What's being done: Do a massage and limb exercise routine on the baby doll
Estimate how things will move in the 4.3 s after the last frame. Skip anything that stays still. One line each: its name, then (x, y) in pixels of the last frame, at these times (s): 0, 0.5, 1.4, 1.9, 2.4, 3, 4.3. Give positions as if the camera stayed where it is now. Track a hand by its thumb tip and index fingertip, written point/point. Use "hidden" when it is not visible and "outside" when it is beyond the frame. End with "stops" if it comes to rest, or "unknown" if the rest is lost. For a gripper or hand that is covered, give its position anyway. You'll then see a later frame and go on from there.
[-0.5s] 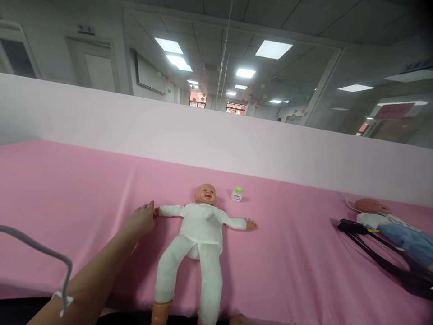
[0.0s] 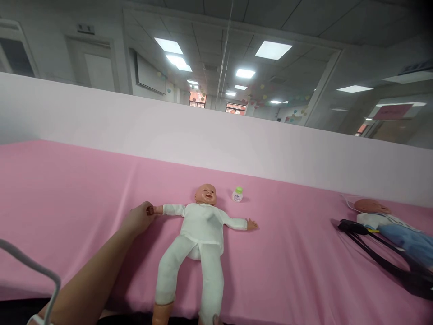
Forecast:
left hand: (158, 214)/(152, 214) (185, 203)/(185, 199) (176, 202)/(176, 198) (156, 204)/(156, 203) (177, 203)/(176, 199) (196, 224)/(200, 217) (176, 205)/(173, 202)

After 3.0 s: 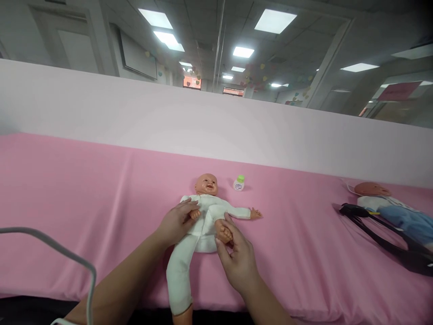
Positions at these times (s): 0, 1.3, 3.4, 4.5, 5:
left hand: (197, 216)/(200, 209) (174, 197)/(171, 194) (186, 206)/(185, 198) (172, 194)/(170, 191) (158, 193)/(158, 195)
right hand: (220, 242)/(222, 220) (229, 323)/(231, 287) unknown

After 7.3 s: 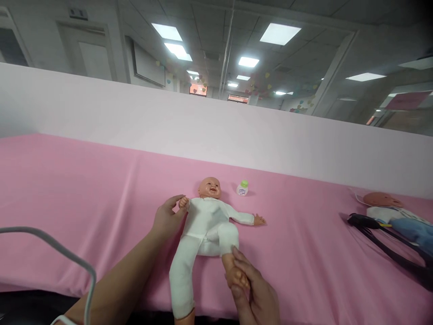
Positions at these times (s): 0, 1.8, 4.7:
right hand: (235, 284)/(234, 261) (250, 301)/(248, 275) (257, 274)/(254, 272)

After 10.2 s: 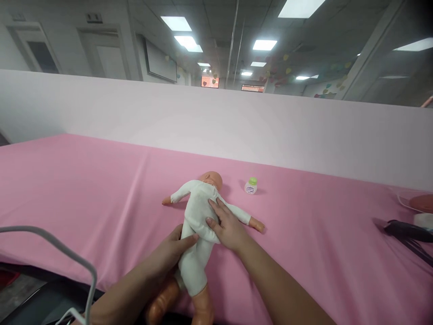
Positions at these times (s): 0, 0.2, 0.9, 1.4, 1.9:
left hand: (199, 231)/(203, 225) (213, 238)/(215, 227) unknown
right hand: (207, 219)/(210, 200) (211, 218)/(214, 200) (213, 218)/(215, 200) (205, 223)/(211, 202) (209, 262)/(205, 234)

